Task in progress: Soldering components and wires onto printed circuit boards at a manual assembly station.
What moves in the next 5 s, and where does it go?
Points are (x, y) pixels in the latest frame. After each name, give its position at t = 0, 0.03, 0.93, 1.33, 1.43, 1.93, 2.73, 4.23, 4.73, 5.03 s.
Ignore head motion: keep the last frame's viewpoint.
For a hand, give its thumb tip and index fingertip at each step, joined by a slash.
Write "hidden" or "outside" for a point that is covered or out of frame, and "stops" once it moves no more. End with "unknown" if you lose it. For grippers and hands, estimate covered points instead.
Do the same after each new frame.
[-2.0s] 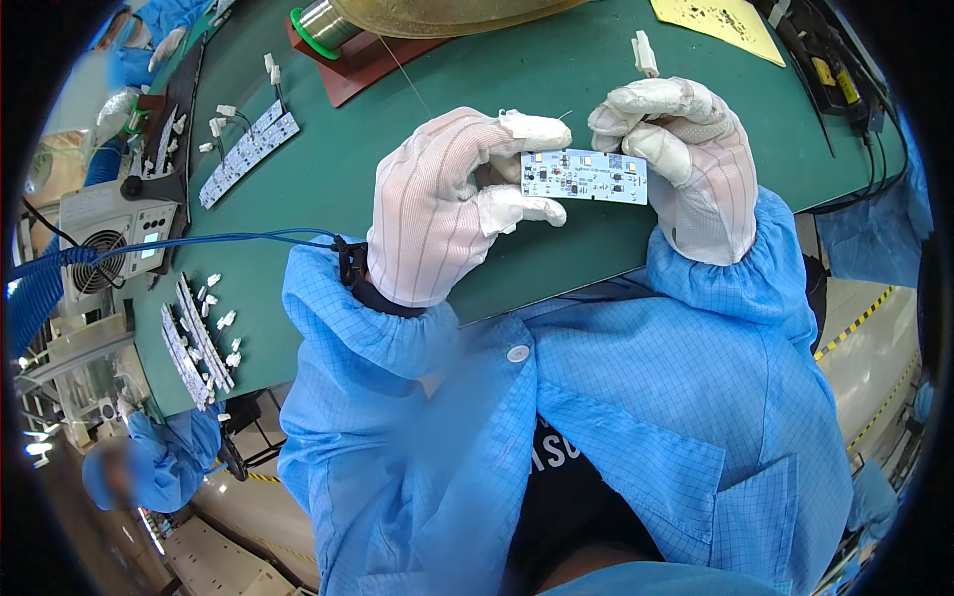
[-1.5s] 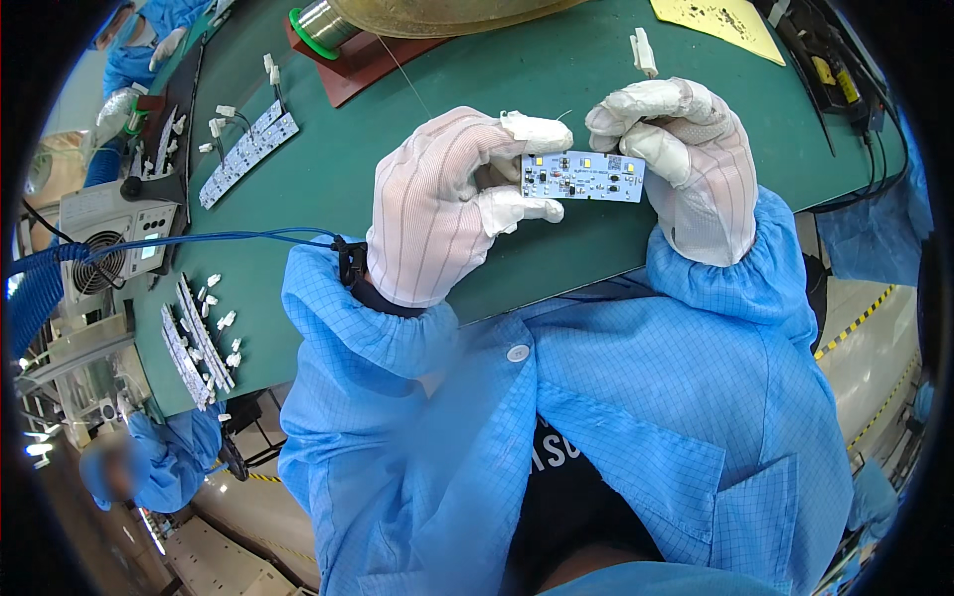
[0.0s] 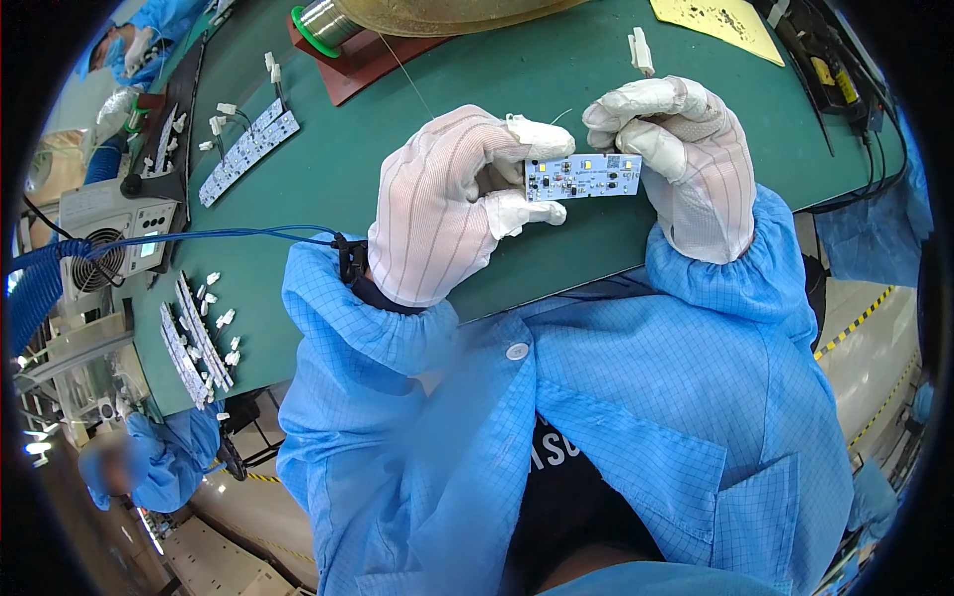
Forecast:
small LED circuit board with wired white connector: (583, 176) (583, 176) (585, 178) (586, 180) (586, 180) (585, 178) (587, 183) (575, 160) (576, 161) (561, 142)
left hand: (551, 215)/(538, 142) (552, 216)/(538, 142) (563, 227)/(542, 145) (565, 228)/(540, 147) (561, 223)/(538, 147) (559, 218)/(539, 144) (566, 234)/(534, 144) (550, 212)/(504, 159) (540, 218)/(498, 161) (535, 175)/(504, 163)
right hand: (636, 141)/(612, 104) (636, 142)/(612, 105) (638, 144)/(611, 106) (636, 145)/(612, 104) (636, 145)/(610, 104) (640, 141)/(612, 101) (629, 140)/(601, 103) (630, 147)/(595, 112) (634, 145)/(595, 113) (622, 138)/(589, 117)

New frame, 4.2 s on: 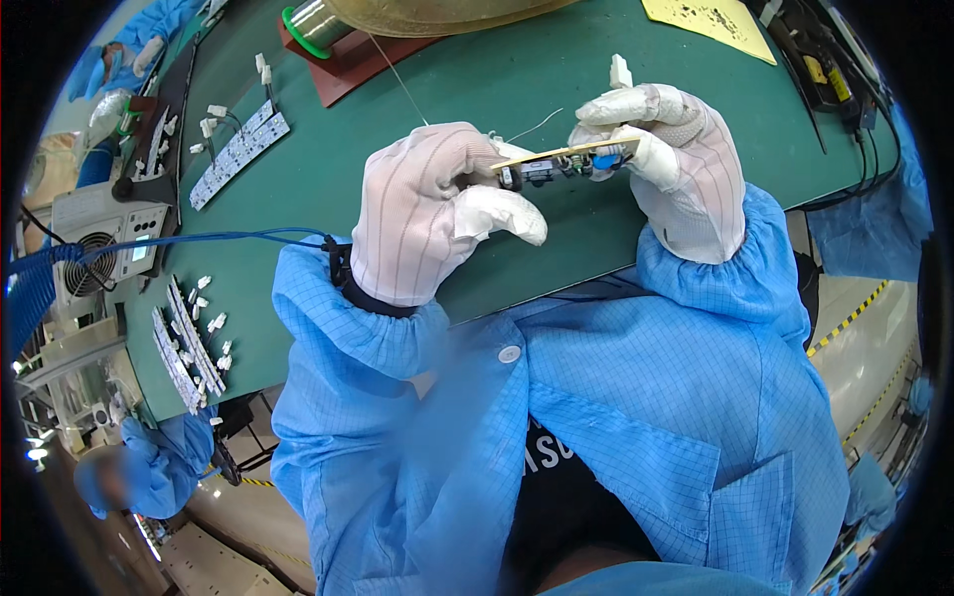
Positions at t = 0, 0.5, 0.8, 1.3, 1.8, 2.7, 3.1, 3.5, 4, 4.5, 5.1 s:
small LED circuit board with wired white connector: (563, 159) (565, 160) (550, 141) (545, 133) (551, 128) (565, 122) (565, 126) (574, 137) (578, 153) (568, 122) (569, 123)
left hand: (539, 212)/(492, 160) (529, 218)/(486, 162) (523, 175)/(493, 163) (468, 111)/(499, 143) (468, 100)/(520, 152) (524, 150)/(518, 169) (519, 160)/(514, 169) (534, 182)/(518, 164) (537, 203)/(521, 166) (507, 133)/(528, 170) (523, 163)/(525, 167)
right hand: (619, 146)/(584, 111) (623, 143)/(584, 112) (611, 136)/(578, 116) (604, 124)/(572, 111) (626, 117)/(589, 97) (550, 157)/(539, 106) (546, 160)/(544, 112) (546, 172)/(565, 115) (544, 190)/(574, 130) (562, 152)/(558, 122) (548, 151)/(553, 128)

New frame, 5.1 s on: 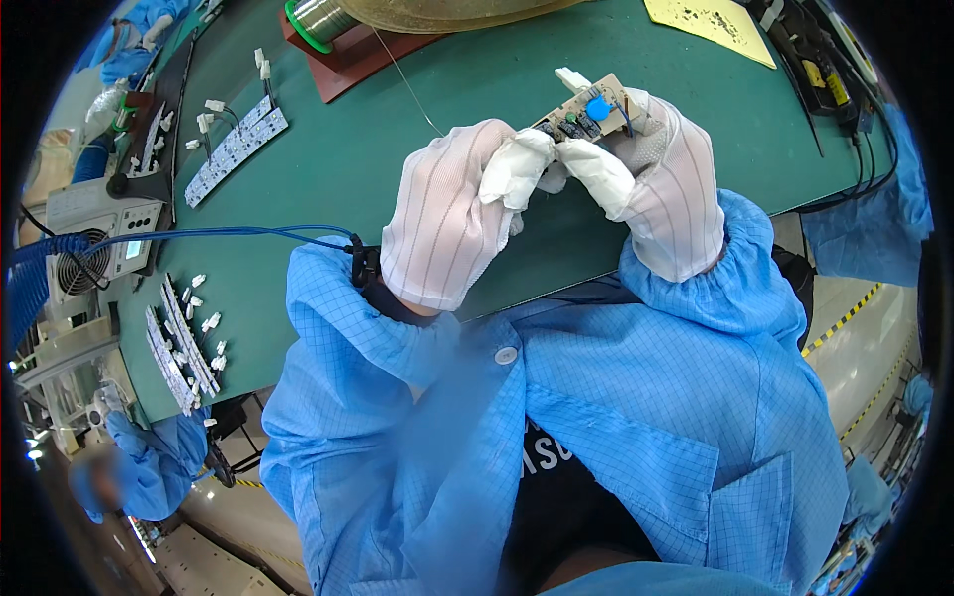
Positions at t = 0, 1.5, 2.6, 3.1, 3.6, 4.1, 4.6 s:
small LED circuit board with wired white connector: (575, 122) (562, 142) (562, 149) (557, 124) (561, 136) stops
left hand: (528, 161)/(529, 166) (513, 126)/(516, 173) (520, 143)/(514, 175) (495, 121)/(503, 135) (548, 173)/(506, 100) (535, 173)/(499, 90) (531, 168)/(504, 93)
right hand: (555, 149)/(559, 127) (555, 168)/(548, 110) (543, 172)/(558, 127) (580, 167)/(609, 32) (607, 165)/(616, 138) (599, 167)/(605, 153) (596, 161)/(602, 147)

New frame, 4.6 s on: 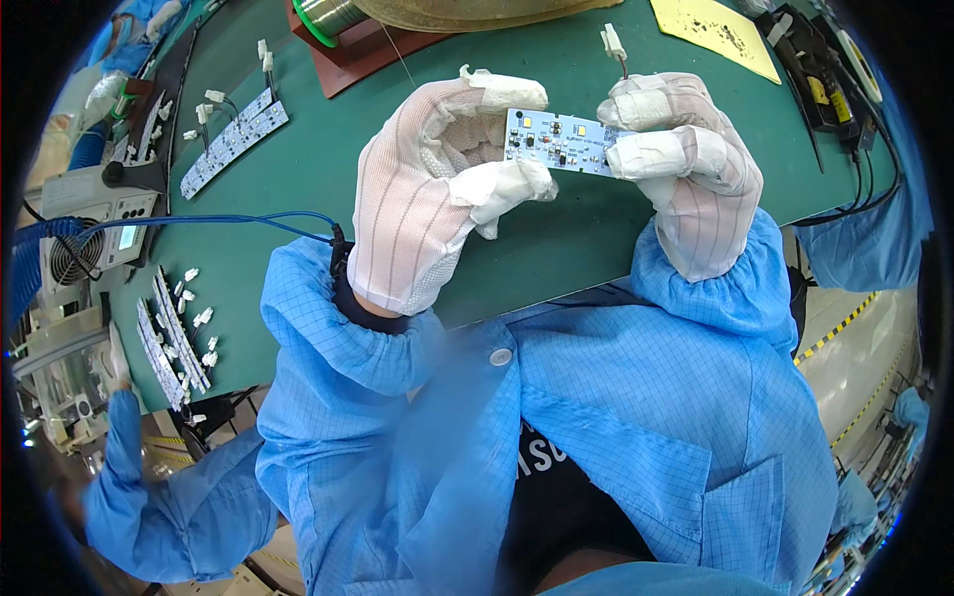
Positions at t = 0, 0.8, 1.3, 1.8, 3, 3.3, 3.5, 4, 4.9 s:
small LED circuit board with wired white connector: (568, 145) (578, 161) (548, 137) (563, 157) (563, 154) (567, 149) (565, 149) (569, 154) (596, 165)
left hand: (543, 177)/(517, 99) (548, 196)/(523, 115) (509, 171)/(478, 87) (532, 178)/(493, 97) (548, 191)/(488, 102) (548, 196)/(499, 102) (545, 198)/(497, 103) (557, 199)/(493, 113) (558, 218)/(536, 128)
right hand: (606, 172)/(613, 159) (612, 184)/(627, 176) (616, 192)/(656, 77) (595, 220)/(601, 113) (599, 205)/(601, 117) (597, 196)/(598, 111) (598, 200)/(596, 110) (610, 212)/(602, 122) (640, 146)/(646, 144)

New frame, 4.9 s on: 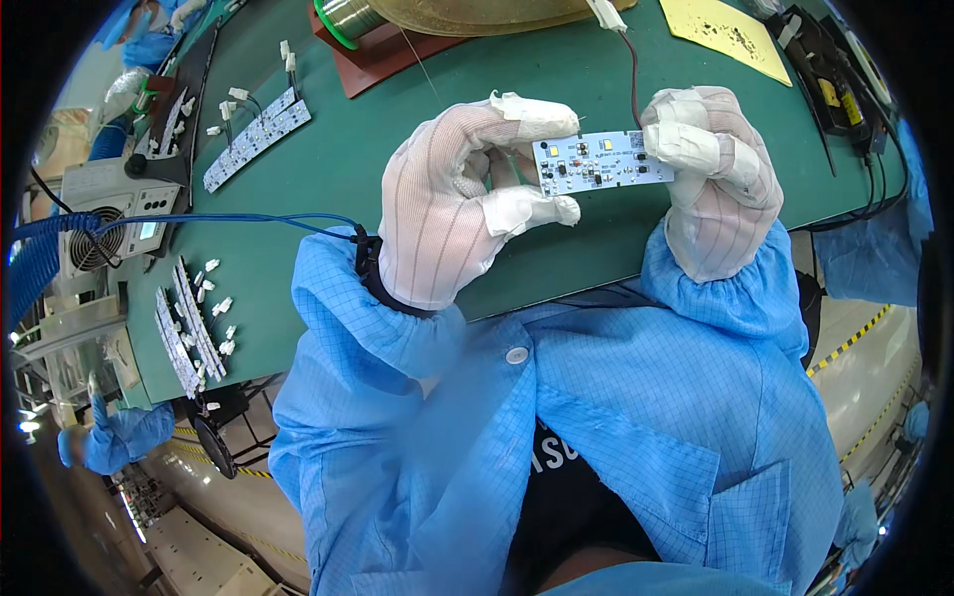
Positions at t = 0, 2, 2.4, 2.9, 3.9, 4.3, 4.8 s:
small LED circuit board with wired white connector: (602, 161) (603, 166) (603, 167) (622, 162) (610, 177) stops
black-handled soldering iron: (859, 79) (859, 79) (859, 79) (859, 79) (861, 87) (785, 163) (709, 170)
thin silver solder wire: (434, 91) (434, 91) (434, 91) (434, 91) (538, 139) (519, 128) (548, 137)
left hand: (565, 212)/(542, 125) (561, 202)/(547, 120) (556, 211)/(542, 123) (538, 184)/(522, 104) (522, 151)/(518, 123) (500, 145)/(500, 131) (518, 154)/(519, 132)
right hand: (644, 142)/(648, 139) (639, 165)/(646, 163) (637, 167)/(651, 168) (658, 157)/(669, 161) unknown

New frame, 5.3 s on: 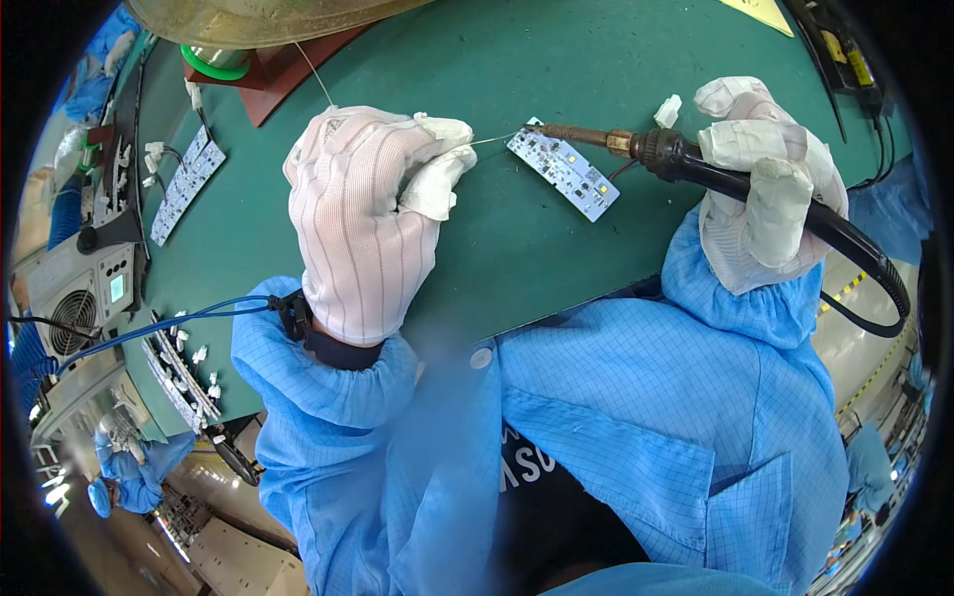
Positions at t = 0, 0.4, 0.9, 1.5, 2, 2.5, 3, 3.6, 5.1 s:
small LED circuit board with wired white connector: (563, 168) (563, 168) (563, 168) (542, 152) (555, 164) (545, 174) (542, 177) (540, 175) (532, 165)
black-handled soldering iron: (683, 159) (678, 160) (695, 150) (578, 159) (719, 136) (707, 94) stops
thin silver solder wire: (470, 145) (471, 146) (462, 138) (403, 125) (288, 144) stops
left hand: (450, 160)/(443, 138) (447, 160)/(441, 142) (441, 153)/(424, 132) (398, 137)/(375, 106) (509, 252)/(467, 117) (492, 239)/(464, 141) (500, 246)/(470, 163) (502, 243)/(469, 149) (500, 239)/(463, 143)
right hand: (782, 183)/(746, 138) (781, 178)/(762, 139) (777, 196)/(782, 169) (568, 277)/(568, 189) (615, 232)/(665, 215) (608, 213)/(693, 182) (609, 213)/(687, 180) (610, 215)/(698, 179) (611, 203)/(692, 138)

